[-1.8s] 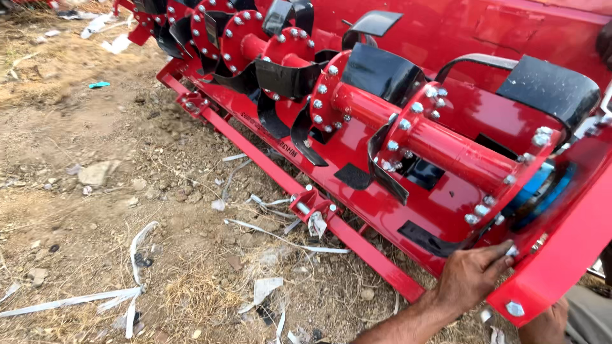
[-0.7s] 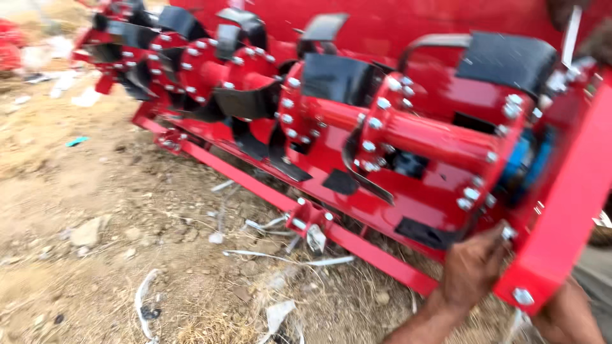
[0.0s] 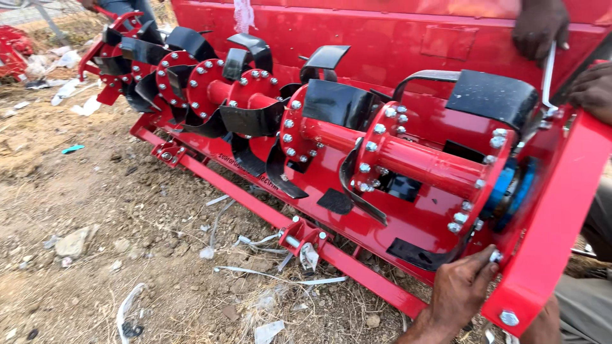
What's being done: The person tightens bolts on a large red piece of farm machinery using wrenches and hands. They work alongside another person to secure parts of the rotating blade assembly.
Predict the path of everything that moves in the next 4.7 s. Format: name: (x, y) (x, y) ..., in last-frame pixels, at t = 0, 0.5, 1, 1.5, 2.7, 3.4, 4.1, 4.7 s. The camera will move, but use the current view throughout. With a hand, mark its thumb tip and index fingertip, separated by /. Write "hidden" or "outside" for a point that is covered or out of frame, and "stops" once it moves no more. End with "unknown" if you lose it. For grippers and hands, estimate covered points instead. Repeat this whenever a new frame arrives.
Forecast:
right hand: (513, 284)/(511, 274) (519, 293)/(517, 285) (513, 303)/(507, 298) (515, 284)/(513, 275) (522, 289)/(518, 274) (525, 290)/(522, 272) (533, 290)/(523, 274) (520, 289)/(509, 274)

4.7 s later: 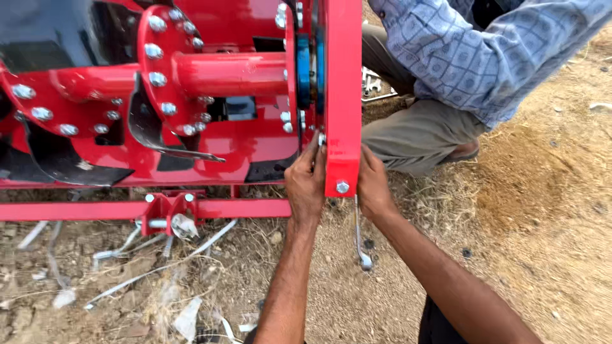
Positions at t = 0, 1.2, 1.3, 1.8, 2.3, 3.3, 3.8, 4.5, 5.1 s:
long silver offset ring wrench: (359, 227) hidden hidden hidden hidden (364, 219) (365, 216) stops
right hand: (348, 151)/(339, 142) (367, 154)/(340, 155) (360, 154)/(340, 153) (340, 154)/(340, 146) (340, 162)/(338, 154) (373, 167)/(356, 185) (350, 161)/(343, 158) (375, 184)/(360, 207) (352, 170)/(342, 172)

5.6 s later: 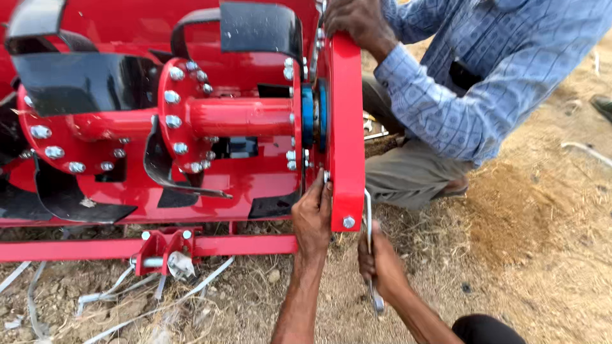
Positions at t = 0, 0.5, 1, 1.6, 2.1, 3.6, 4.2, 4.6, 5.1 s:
long silver offset ring wrench: (370, 252) (359, 246) (359, 254) (360, 241) (416, 217) (361, 237) outside (494, 162) (452, 149)
left hand: (327, 186)/(320, 174) (329, 186)/(320, 172) (328, 187)/(320, 172) (336, 185)/(327, 169) (329, 186)/(320, 169) (334, 189)/(330, 181) (330, 192)/(322, 176) (331, 185)/(321, 170) (326, 188)/(317, 172)
right hand: (374, 224)/(363, 248) (356, 211)/(349, 231) (366, 220)/(352, 241) (368, 224)/(357, 244) (432, 208)/(407, 220) (360, 249)/(357, 249) outside (512, 132)/(468, 139) (464, 111)/(438, 123)

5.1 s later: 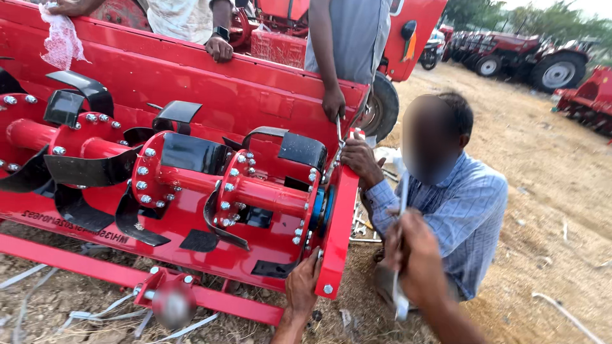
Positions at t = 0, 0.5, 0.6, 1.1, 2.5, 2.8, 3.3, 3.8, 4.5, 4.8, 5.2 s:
long silver offset ring wrench: (401, 239) (427, 127) (416, 171) (345, 302) hidden hidden (338, 320) (336, 321) (332, 311) stops
short silver wrench: hidden hidden hidden hidden hidden (318, 265) (316, 279) (314, 280) (314, 284) (322, 277) (322, 266)
left hand: (320, 260)/(316, 248) (320, 251)/(317, 239) (320, 255)/(316, 243) (323, 262)/(319, 251) (324, 257)/(318, 243) (326, 267)/(318, 241) (321, 278)/(316, 245) (322, 285)/(317, 249) (326, 283)/(316, 249) (332, 277)/(321, 242) (333, 274)/(319, 245)
right hand: (408, 218)/(395, 222) (469, 72)/(452, 90) (445, 139)/(423, 149) (355, 296)/(341, 312) (337, 288)/(329, 283) (323, 290)/(323, 295) (327, 342)/outside (348, 295)/(335, 306) (339, 279)/(319, 286) (321, 304)/(319, 306) (319, 300)/(313, 303)

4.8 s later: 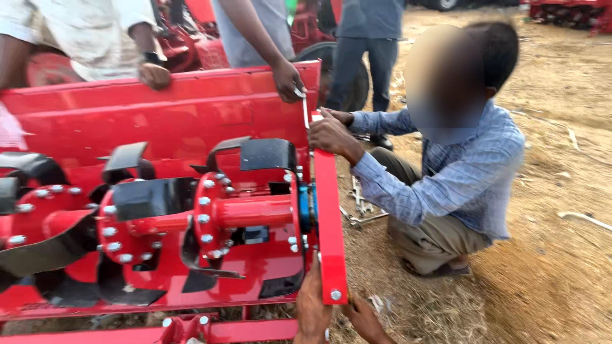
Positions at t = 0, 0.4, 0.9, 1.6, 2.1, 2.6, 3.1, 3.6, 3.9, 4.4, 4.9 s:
long silver offset ring wrench: (350, 302) (347, 307) (375, 296) (368, 309) (353, 326) (345, 319) (356, 335) (356, 335) (356, 334) (356, 334) (353, 326)
short silver wrench: (322, 287) (318, 275) (316, 290) (315, 286) (316, 292) (315, 290) (315, 293) (316, 290) (315, 289) (313, 289) (317, 294)
left hand: (333, 282)/(309, 250) (333, 280)/(309, 252) (329, 283)/(305, 256) (327, 286)/(306, 256) (330, 288)/(303, 259) (324, 291)/(302, 257) (324, 294)/(304, 257) (329, 289)/(306, 259) (327, 289)/(304, 258) (324, 288)/(299, 257) (329, 292)/(306, 261)
right hand: (339, 303)/(338, 305) (335, 300)/(331, 305) (376, 300)/(364, 298) (375, 289)/(364, 310) (348, 286)/(339, 299) (341, 322)/(348, 337) (349, 286)/(340, 305) (349, 269)/(331, 275) (349, 275)/(332, 283) (352, 279)/(336, 285) (346, 282)/(333, 280)

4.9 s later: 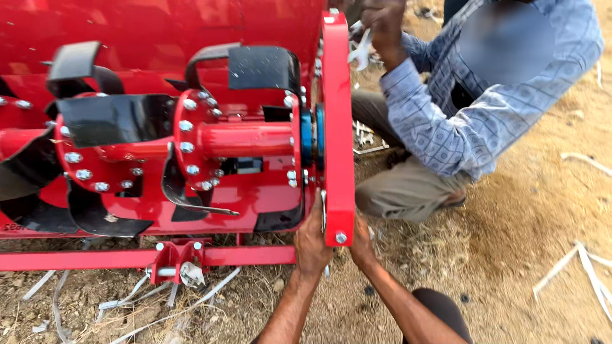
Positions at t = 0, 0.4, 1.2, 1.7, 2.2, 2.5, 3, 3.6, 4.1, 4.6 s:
long silver offset ring wrench: (354, 253) (353, 248) (356, 249) (358, 250) (366, 270) (363, 262) (355, 255) (348, 248) (353, 250) (357, 269)
right hand: (352, 212)/(337, 208) (355, 206)/(335, 208) (336, 234)/(332, 237) (349, 266)/(353, 284) (365, 221)/(356, 240) (366, 216)/(353, 232) (349, 207)/(339, 206) (341, 246)/(338, 246) (343, 260)/(347, 265) (352, 208)/(338, 210)

